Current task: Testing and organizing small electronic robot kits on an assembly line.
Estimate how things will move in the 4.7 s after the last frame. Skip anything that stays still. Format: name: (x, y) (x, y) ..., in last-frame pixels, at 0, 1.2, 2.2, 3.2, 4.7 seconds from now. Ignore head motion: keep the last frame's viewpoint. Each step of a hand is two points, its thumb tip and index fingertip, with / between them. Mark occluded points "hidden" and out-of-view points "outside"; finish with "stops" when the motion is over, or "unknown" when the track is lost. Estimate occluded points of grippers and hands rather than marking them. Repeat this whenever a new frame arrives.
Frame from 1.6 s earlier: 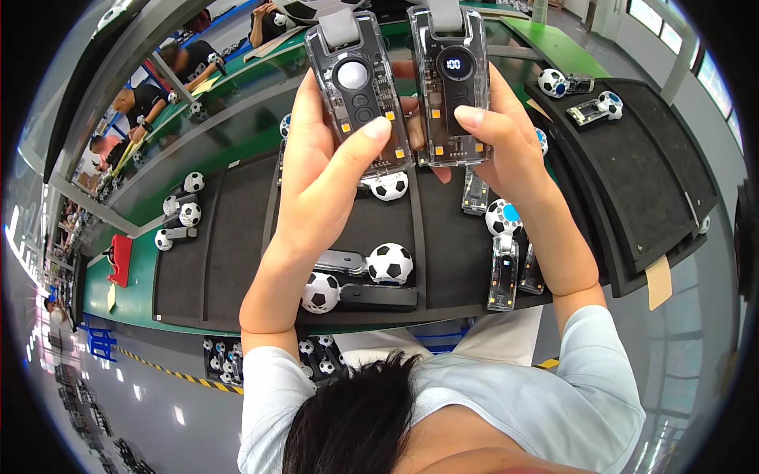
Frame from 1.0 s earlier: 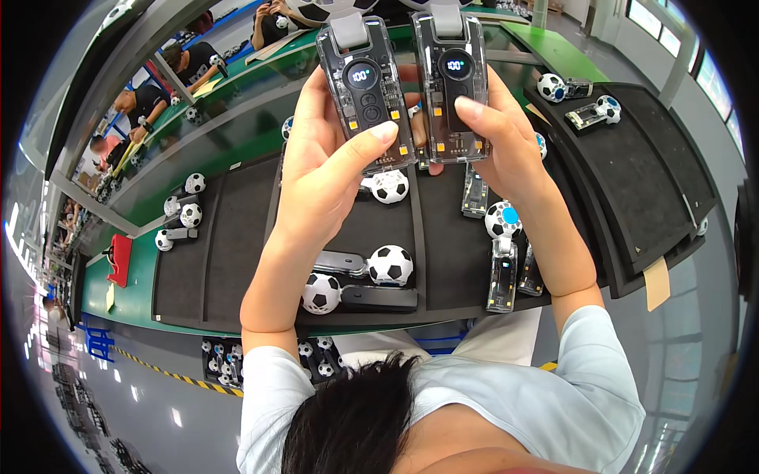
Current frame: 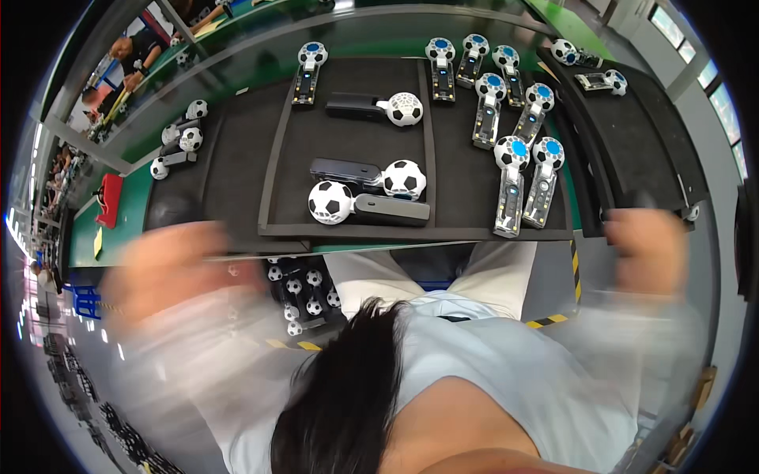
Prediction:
soccer-ball handheld fan with clear body: (176, 231) (351, 60) stops
soccer-ball handheld fan with clear body: (640, 219) (383, 61) (389, 54) stops
soccer-ball handheld fan with clear body: (377, 108) (377, 108) (337, 78) (398, 73) (403, 85)
soccer-ball handheld fan with clear body: (369, 177) (369, 177) (420, 129) (452, 81) (449, 92)
left hand: (116, 279)/(111, 263) (360, 57)/(353, 46) (323, 75)/(352, 75) (406, 96)/(408, 80) (410, 112)/(408, 87)
right hand: (655, 246)/(661, 232) (381, 55)/(397, 57) (439, 125)/(431, 101) (453, 106)/(441, 89) (451, 116)/(439, 93)

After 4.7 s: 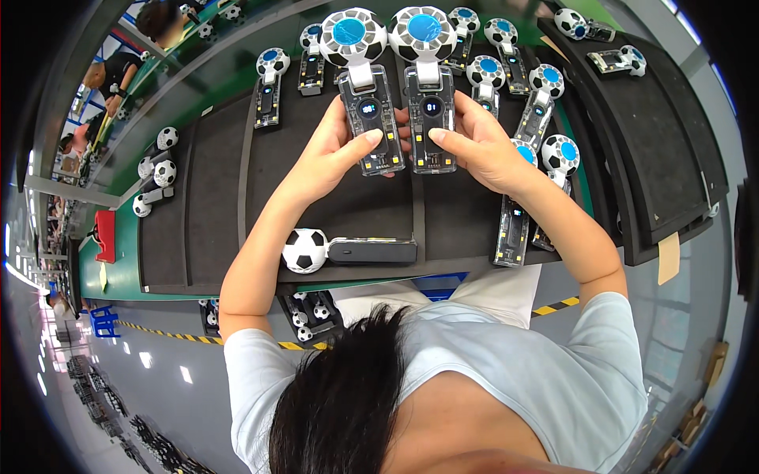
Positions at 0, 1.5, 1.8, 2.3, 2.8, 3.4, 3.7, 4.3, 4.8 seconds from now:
soccer-ball handheld fan with clear body: (365, 95) (371, 93) (350, 85) (343, 82) (339, 81) (344, 81) stops
soccer-ball handheld fan with clear body: (428, 94) (439, 92) (441, 89) (434, 96) (430, 109) (420, 131) (409, 173) (406, 169) (409, 164)
left hand: (379, 130)/(375, 92) (382, 135)/(375, 94) (368, 122)/(363, 79) (362, 116)/(357, 81) (360, 113)/(352, 78) (362, 119)/(356, 75) stops
right hand: (431, 129)/(415, 96) (437, 128)/(423, 94) (438, 124)/(425, 92) (434, 128)/(421, 102) (432, 125)/(423, 120) (429, 144)/(422, 140) (423, 176)/(418, 172) (421, 161)/(412, 151) (425, 165)/(414, 153)

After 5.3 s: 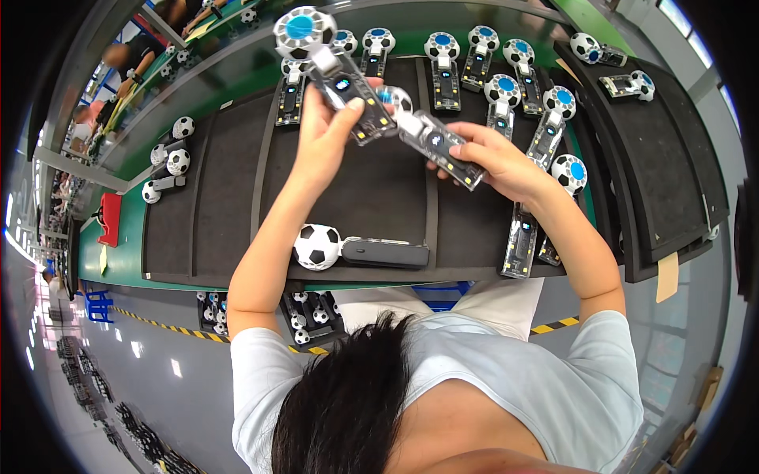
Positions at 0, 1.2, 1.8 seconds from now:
soccer-ball handheld fan with clear body: (429, 136) (462, 90) (462, 90)
left hand: (355, 99)/(351, 72) (367, 113)/(346, 85) unknown
right hand: (450, 150)/(432, 141) (468, 128)/(462, 91) (472, 128)/(462, 89)

